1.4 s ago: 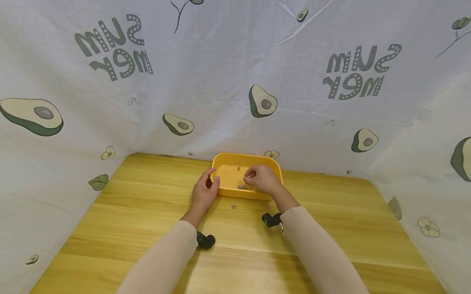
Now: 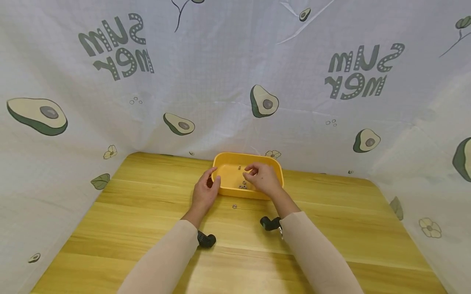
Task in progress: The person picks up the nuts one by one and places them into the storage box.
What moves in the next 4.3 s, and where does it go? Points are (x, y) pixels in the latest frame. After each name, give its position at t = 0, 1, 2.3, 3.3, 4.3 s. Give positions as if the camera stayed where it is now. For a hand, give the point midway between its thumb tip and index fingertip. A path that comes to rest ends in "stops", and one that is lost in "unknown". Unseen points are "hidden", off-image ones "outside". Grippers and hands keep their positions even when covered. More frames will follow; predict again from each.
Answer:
small silver nut: (235, 207) (235, 207) (235, 208) (248, 182) (247, 175)
right hand: (253, 175) (241, 210) (243, 212) (257, 185) (254, 175)

